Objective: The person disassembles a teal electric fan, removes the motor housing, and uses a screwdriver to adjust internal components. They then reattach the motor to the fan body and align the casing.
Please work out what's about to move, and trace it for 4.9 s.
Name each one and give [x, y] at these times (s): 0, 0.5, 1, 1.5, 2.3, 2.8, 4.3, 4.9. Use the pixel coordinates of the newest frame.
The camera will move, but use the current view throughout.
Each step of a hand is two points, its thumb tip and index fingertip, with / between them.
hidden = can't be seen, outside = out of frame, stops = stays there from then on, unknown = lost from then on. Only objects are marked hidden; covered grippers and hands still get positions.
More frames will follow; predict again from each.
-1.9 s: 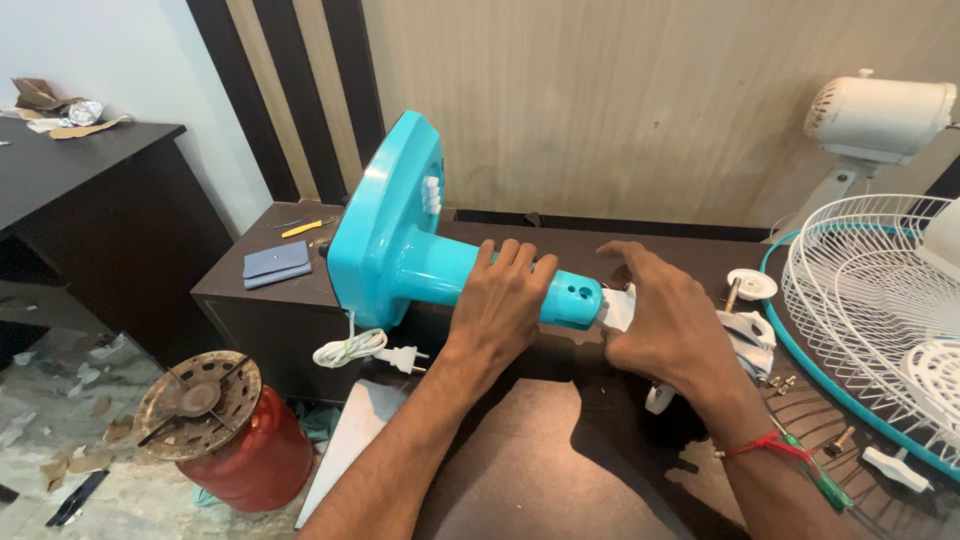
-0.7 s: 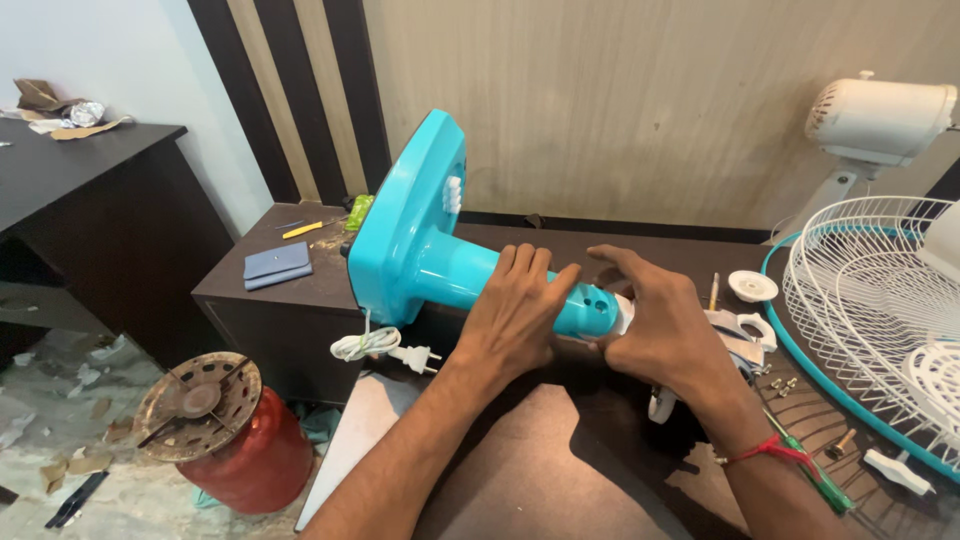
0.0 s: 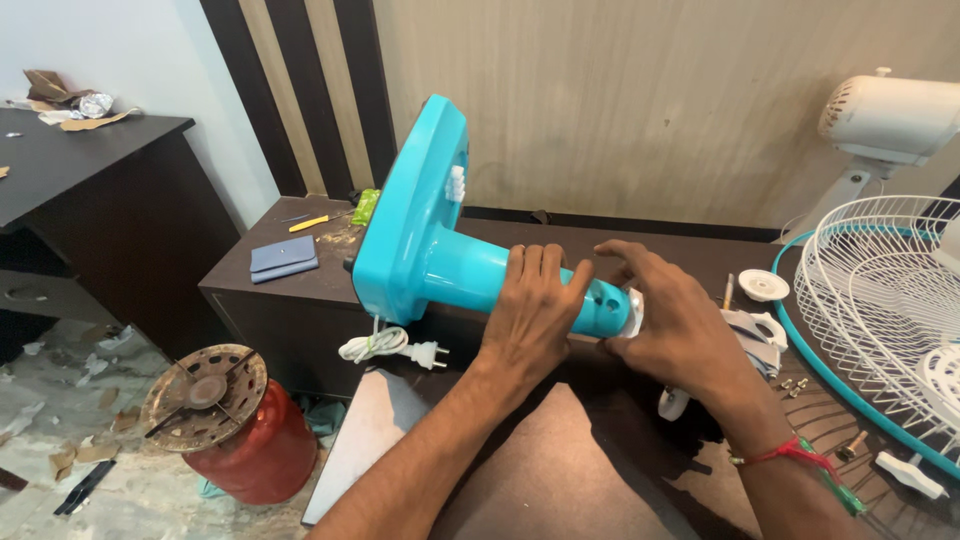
teal fan base with stand: [442, 261] [432, 260] [423, 265] stops
fan motor with white neck: [699, 348] [689, 338] stops
left hand: [551, 314]/[574, 268] [545, 329]/[582, 260] [560, 335]/[577, 263] stops
right hand: [600, 338]/[601, 248] [605, 327]/[610, 257] [601, 325]/[601, 263] [590, 336]/[585, 240] [595, 347]/[607, 279] [594, 347]/[601, 281] [600, 343]/[596, 285] [636, 272]/[647, 242]

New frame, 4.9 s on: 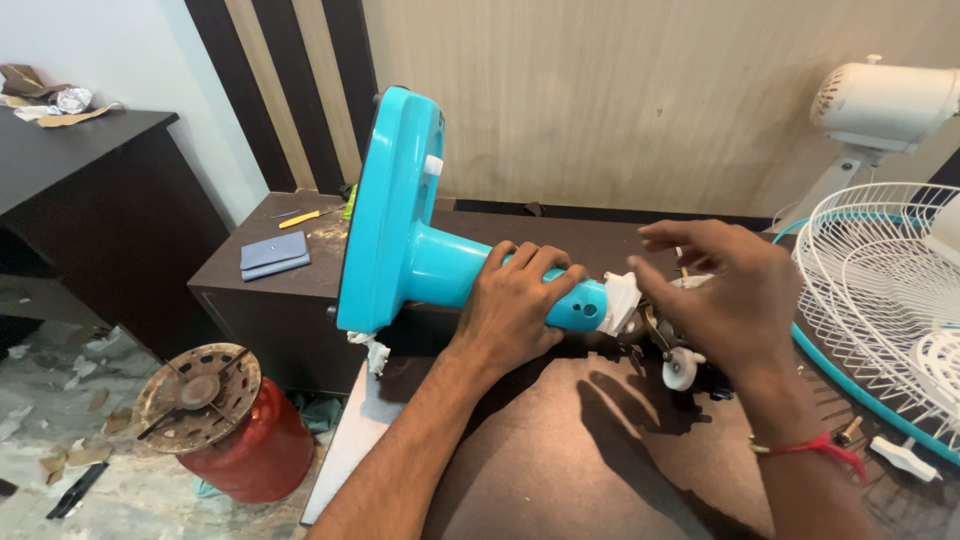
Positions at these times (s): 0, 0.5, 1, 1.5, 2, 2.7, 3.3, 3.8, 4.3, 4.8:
metal bolt: [849, 430] [849, 430] [849, 430] [779, 392] [710, 355] [609, 324] [589, 314] stops
right hand: [637, 265]/[647, 235] [785, 345]/[796, 312] [867, 447]/[833, 414] [837, 437]/[818, 414] [724, 371]/[724, 344] [626, 336]/[626, 326] [602, 346]/[604, 330] [597, 341]/[603, 327] [599, 333]/[601, 324] [601, 343]/[595, 322]

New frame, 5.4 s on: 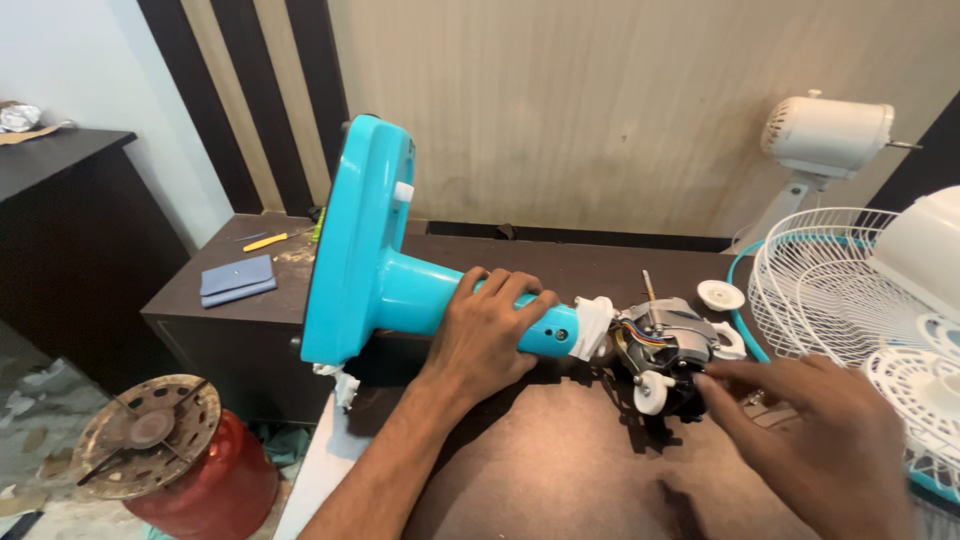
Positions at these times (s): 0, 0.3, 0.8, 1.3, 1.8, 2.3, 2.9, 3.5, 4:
green-handled screwdriver: [786, 481] [786, 481] [801, 469] [824, 486] [805, 486] stops
small metal nut: hidden hidden hidden hidden hidden [724, 334] [711, 311] [585, 280] [567, 295]
right hand: [709, 392]/[724, 370] [790, 461]/[802, 428] [800, 493]/[810, 449] [840, 512]/[852, 467] [733, 379]/[737, 346] [723, 375]/[736, 327] [733, 319]/[770, 285] [596, 288]/[590, 271] [578, 292]/[564, 296]

